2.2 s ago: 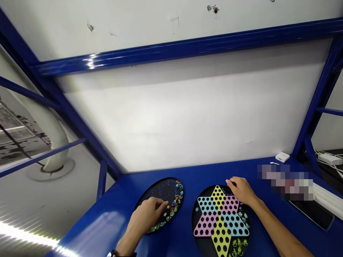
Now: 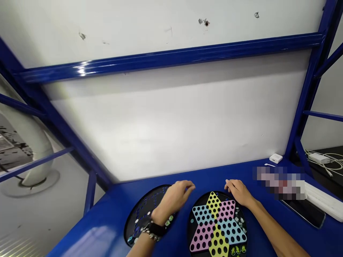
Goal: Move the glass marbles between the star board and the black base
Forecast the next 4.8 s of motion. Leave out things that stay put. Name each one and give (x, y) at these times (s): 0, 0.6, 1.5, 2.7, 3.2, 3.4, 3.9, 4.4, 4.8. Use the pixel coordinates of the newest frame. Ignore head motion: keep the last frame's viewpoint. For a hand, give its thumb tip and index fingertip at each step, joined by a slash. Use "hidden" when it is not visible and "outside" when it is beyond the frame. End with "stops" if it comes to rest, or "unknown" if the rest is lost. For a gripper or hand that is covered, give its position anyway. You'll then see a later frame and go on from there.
left hand: (194, 186)/(195, 189) (224, 197)/(227, 196) (165, 200)/(163, 203) (239, 210)/(239, 215) (237, 206)/(236, 210) (236, 206)/(236, 208) (171, 192)/(172, 195) (216, 206)/(220, 206) (236, 220)/(232, 219)

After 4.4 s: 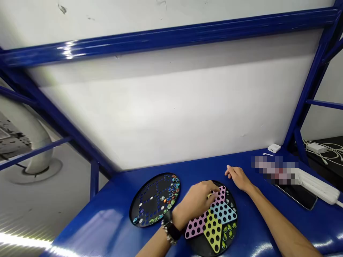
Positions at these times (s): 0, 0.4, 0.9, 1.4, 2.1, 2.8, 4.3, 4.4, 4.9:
left hand: (214, 192)/(217, 192) (232, 204)/(229, 204) (222, 192)/(220, 193) (169, 187)/(168, 192) (232, 199)/(230, 197) (239, 218)/(235, 215) (231, 251)/(229, 236) (230, 250)/(228, 236) (235, 243)/(231, 233)

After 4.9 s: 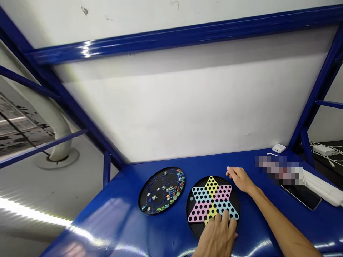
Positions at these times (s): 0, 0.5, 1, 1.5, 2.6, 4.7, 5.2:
handful of yellow-green glass marbles: hidden hidden hidden (242, 238) (248, 225) hidden (151, 191)
left hand: (235, 235)/(231, 226) (236, 235)/(230, 234) (221, 211)/(221, 228) (228, 228)/(232, 225) (224, 231)/(223, 231) unknown
right hand: (227, 167)/(227, 178) (233, 187)/(225, 204) (239, 208)/(232, 221) (234, 212)/(234, 224) (241, 203)/(239, 220) (163, 188)/(166, 189) (175, 187)/(178, 181)

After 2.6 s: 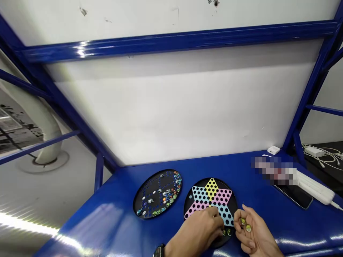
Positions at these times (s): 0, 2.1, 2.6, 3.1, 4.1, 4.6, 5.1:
star-shaped checkers board on round base: (211, 209) (211, 209) (211, 209) (211, 206) (217, 196) stops
round black tray: (158, 193) (158, 193) (158, 193) (158, 193) (156, 196) (166, 192) (174, 188)
handful of yellow-green glass marbles: (246, 225) hidden (148, 194) (148, 194) hidden hidden hidden
right hand: (239, 205)/(237, 222) (159, 192)/(162, 192) (173, 191)/(176, 184) (200, 196)/(200, 184) (221, 172)/(221, 171) (222, 171)/(222, 172) (224, 171)/(223, 172)

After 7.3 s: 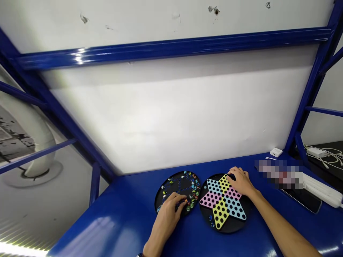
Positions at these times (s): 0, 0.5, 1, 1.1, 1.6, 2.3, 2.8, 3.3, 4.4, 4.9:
left hand: (186, 200)/(188, 199) (190, 200)/(194, 194) (195, 185)/(199, 178) (197, 186)/(200, 181) (194, 185)/(195, 185) (184, 176)/(187, 172) (187, 176)/(188, 175) (204, 217)/(207, 209) (185, 203)/(186, 200) (173, 180)/(175, 180)

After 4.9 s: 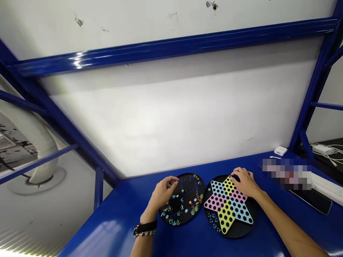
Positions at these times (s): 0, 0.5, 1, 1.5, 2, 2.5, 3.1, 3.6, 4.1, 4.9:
small bunch of yellow glass marbles: hidden hidden hidden hidden hidden (218, 179) (232, 179) (233, 180) (229, 183) (228, 187)
left hand: (176, 182)/(178, 181) (166, 182)/(169, 182) (170, 188)/(169, 190) (170, 195)/(169, 194) (171, 196)/(171, 195) (217, 180)/(219, 178) (176, 191)/(178, 193) (197, 202)/(200, 201) (194, 200)/(196, 199) (187, 178)/(191, 174)
right hand: (232, 176)/(231, 178) (232, 176)/(232, 177) (232, 176)/(232, 178) (232, 176)/(232, 178) (232, 176)/(231, 177) (223, 168)/(217, 177) (233, 169)/(226, 172) (233, 169)/(226, 172) (227, 173)/(222, 177) (223, 177)/(220, 179)

